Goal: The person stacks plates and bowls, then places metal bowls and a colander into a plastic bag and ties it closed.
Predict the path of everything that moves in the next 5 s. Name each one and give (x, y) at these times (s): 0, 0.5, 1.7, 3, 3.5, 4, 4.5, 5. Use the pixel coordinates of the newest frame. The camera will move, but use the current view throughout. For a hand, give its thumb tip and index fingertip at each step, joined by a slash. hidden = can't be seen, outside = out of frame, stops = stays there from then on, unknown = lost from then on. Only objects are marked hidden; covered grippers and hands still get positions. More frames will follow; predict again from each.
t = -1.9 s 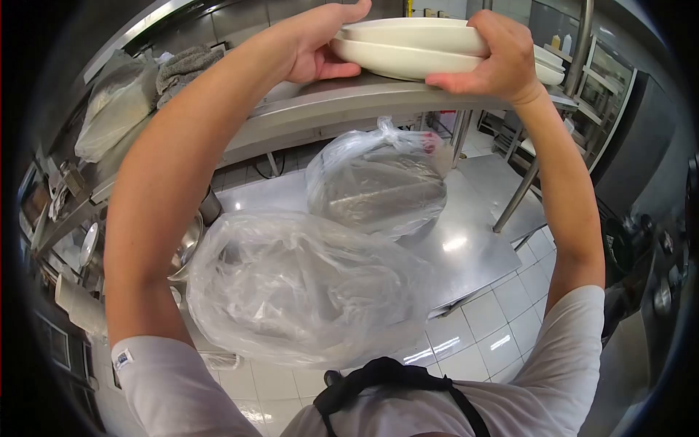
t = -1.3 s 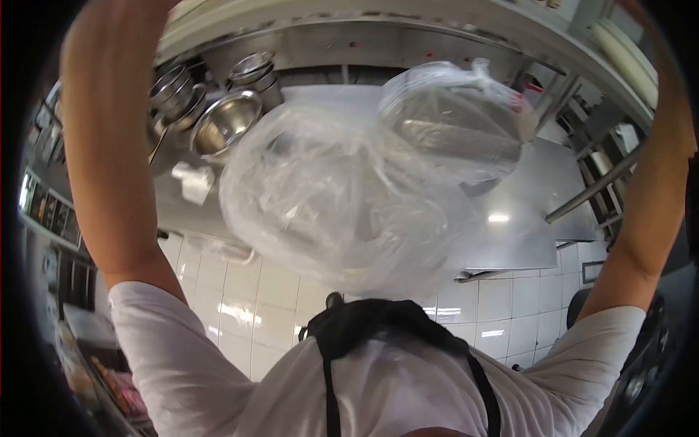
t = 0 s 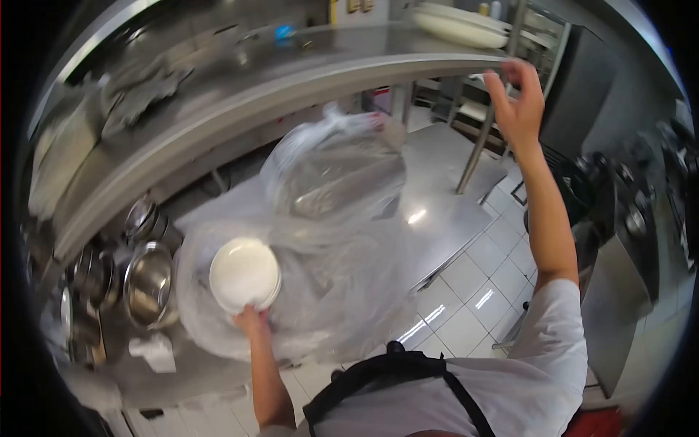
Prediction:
stack of white shallow bowls: (245, 275) (254, 288) stops
stack of white shallow bowls: (461, 26) (453, 28) hidden (242, 269) (242, 265) (236, 272) stops
left hand: (252, 303)/(240, 300) (309, 186)/(276, 132) outside (226, 293)/(229, 294) (230, 285)/(224, 289) (75, 358)/(77, 349) unknown
right hand: (489, 76)/(504, 66) (486, 19)/(486, 32) outside (266, 257)/(264, 234) (263, 257)/(268, 238) (256, 272)/(268, 248) (211, 324)/(226, 305) (161, 336)/(168, 325)

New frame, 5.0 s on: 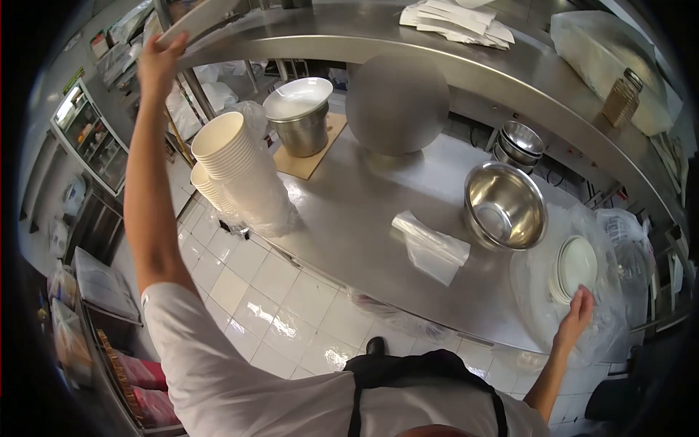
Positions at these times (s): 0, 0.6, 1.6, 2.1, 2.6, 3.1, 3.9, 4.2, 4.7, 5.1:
large clear plastic bag: (568, 284) (568, 284) (561, 293) (562, 304) (558, 297) stops
white oval platter: (197, 20) (329, 297) (567, 335) (530, 303) (522, 293) stops
large round white dish: (297, 98) (297, 98) (297, 98) (297, 98) (297, 98) (297, 98) (301, 98) (315, 102) (443, 227) (546, 335)
left hand: (184, 35)/(170, 36) (283, 376)/(269, 368) (501, 291)/(497, 279) (499, 311)/(489, 298) (469, 295)/(454, 275) (332, 142)/(329, 145) (313, 105)/(312, 104) (324, 124)/(324, 121) (394, 249)/(406, 249) (495, 355)/(503, 355)
right hand: (579, 293)/(580, 287) (536, 314)/(505, 305) (579, 355)/(570, 345) (545, 323)/(541, 313) (548, 312)/(547, 317) (531, 336)/(518, 315) (528, 300)/(511, 289) (527, 292)/(510, 282) (554, 300)/(544, 302) (573, 362)/(557, 358)

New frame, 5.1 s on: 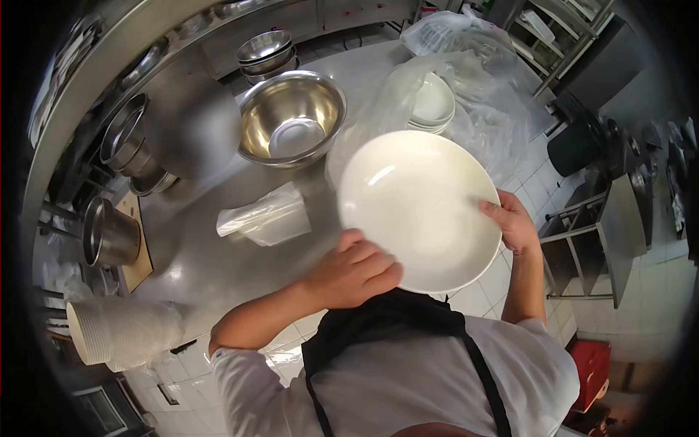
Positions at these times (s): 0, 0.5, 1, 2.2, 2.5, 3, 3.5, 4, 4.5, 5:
large clear plastic bag: (437, 120) (435, 126) (431, 138) (372, 143) stops
large round white dish: (419, 211) (451, 177) (394, 168) (301, 195) stops
nested steel pots: (129, 137) (129, 137) (129, 137) hidden hidden (145, 164) (118, 195) (218, 97) (280, 96) (275, 96)
steel colander: (156, 181) (156, 181) (156, 181) (156, 181) (157, 169) (163, 201) (114, 238) (114, 238) (114, 238) (130, 231)
left hand: (386, 277)/(393, 270) (366, 184)/(346, 161) (378, 198)/(358, 174) (159, 187)/(159, 191) (146, 182)/(152, 182) (162, 216)/(159, 220) (89, 239)/(97, 215) (152, 133)/(160, 105) (220, 111)/(230, 111) (199, 244)/(193, 241)
right hand: (494, 193)/(472, 199) (495, 179)/(488, 182) (431, 167)/(426, 170) (273, 194)/(273, 172) (268, 182)/(263, 155) (137, 128)/(167, 132) (140, 156)/(142, 155) (271, 63)/(266, 63) (320, 84)/(319, 87) (197, 190)/(198, 164)

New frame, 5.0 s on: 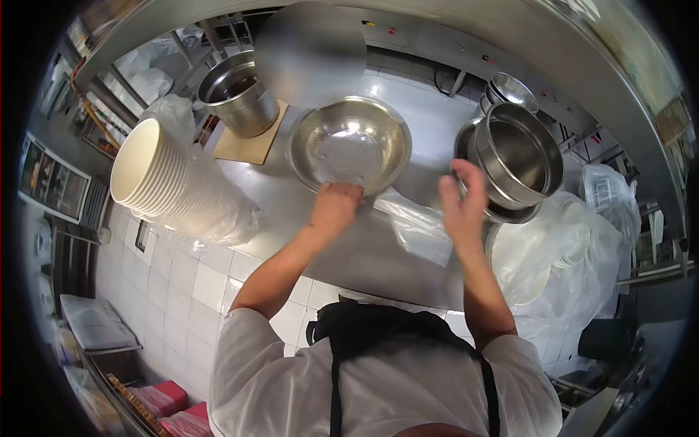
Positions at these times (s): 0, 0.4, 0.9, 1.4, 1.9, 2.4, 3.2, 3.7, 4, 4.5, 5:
nested steel pots: (517, 155) (517, 155) (517, 155) (517, 155) (517, 155) (517, 155) (517, 155) (482, 143) (403, 119) (370, 120) (288, 128)
steel colander: (349, 147) (322, 139) (255, 74) (216, 75) (226, 77) (228, 80) stops
large steel mixing bowl: (498, 177) (498, 177) (498, 177) (498, 177) (498, 177) (498, 177) (498, 177) (460, 174) (396, 158) (364, 157) (299, 163)
left hand: (361, 202)/(358, 194) (344, 171)/(338, 172) (230, 111)/(239, 101) (208, 108)/(217, 103) (218, 112)/(223, 116) (219, 112)/(223, 118) (445, 177)/(428, 157) (430, 169)/(422, 163) (332, 149)/(333, 160) (266, 153)/(275, 156) (266, 199)/(257, 196)
right hand: (442, 181)/(458, 161) (417, 163)/(412, 158) (341, 63)/(325, 77) (265, 48)/(272, 57) (283, 78)/(287, 67) (295, 87)/(308, 86) (445, 248)/(472, 236) (479, 207)/(488, 206) (433, 182)/(444, 173) (412, 169)/(424, 154) (526, 128)/(528, 140)

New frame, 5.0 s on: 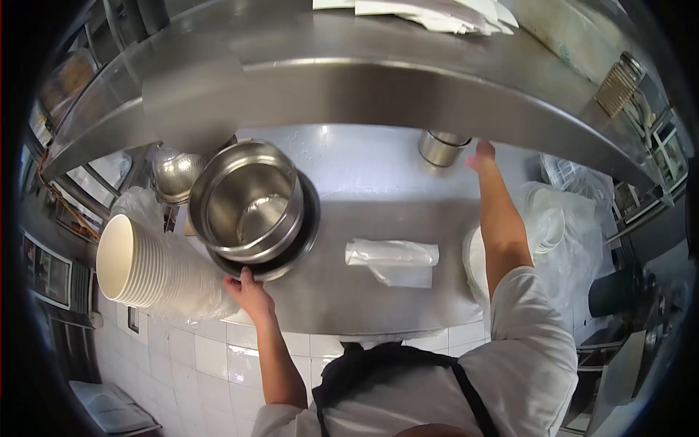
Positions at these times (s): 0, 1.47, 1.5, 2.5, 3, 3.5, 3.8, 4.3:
large clear plastic bag: (546, 251) (546, 251) (546, 251) (546, 251) (546, 251) (546, 251) (546, 251) (529, 272)
stack of small steel bowls and containers: (443, 146) (269, 128) (269, 129) (284, 133) stops
roll of plastic bags: (392, 258) (392, 258) (392, 258) (384, 279) (455, 355) (356, 274) (338, 273) (350, 285)
left hand: (244, 271)/(234, 269) (229, 256)/(227, 248) (228, 256)/(227, 248) (392, 292)/(396, 280) (461, 373)/(466, 356) (371, 311)/(347, 301) (347, 288)/(322, 273) (512, 266)/(506, 242)
right hand: (473, 136)/(478, 146) (302, 144)/(306, 131) (301, 144)/(306, 131) (400, 326)/(408, 302) (487, 378)/(492, 362) (504, 398)/(506, 390) (517, 379)/(515, 375) (581, 290)/(576, 288)

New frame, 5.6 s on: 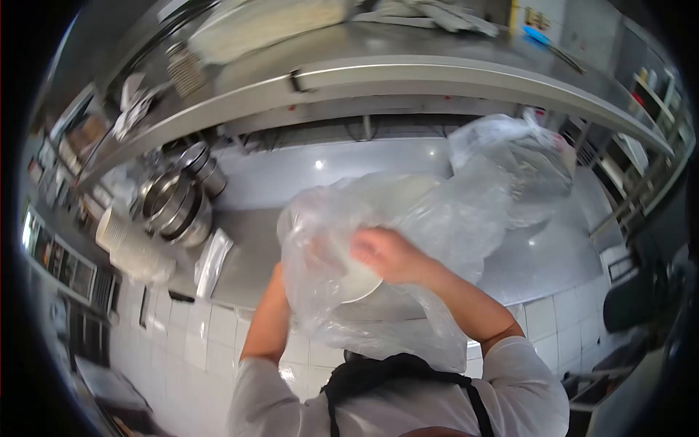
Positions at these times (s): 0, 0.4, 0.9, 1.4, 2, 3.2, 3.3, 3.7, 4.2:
large clear plastic bag: (388, 257) (398, 258) (393, 251) (400, 256) (412, 265) (398, 233) (407, 236) (401, 247) (393, 256)
glass spice shaker: (185, 70) (185, 70) (185, 70) (301, 172) (395, 251) (370, 258) hidden hidden hidden
pair of dark squeeze bottles: hidden hidden hidden hidden hidden (110, 113) (110, 113) (113, 113) (96, 131)
left hand: (339, 235)/(333, 204) (359, 221)/(356, 190) (140, 78)/(124, 65) (169, 128)/(170, 94) (411, 273)/(400, 253) (100, 111)/(94, 113) (103, 104)/(96, 103) (116, 96)/(108, 90) (88, 113)/(88, 109)
right hand: (353, 253)/(357, 246) (356, 258)/(358, 254) (386, 216)/(394, 221) (411, 171)/(416, 174) (422, 174)/(426, 178) (403, 203)/(414, 195) (423, 205)/(432, 198) (427, 225)/(447, 217) (403, 209)/(422, 199)

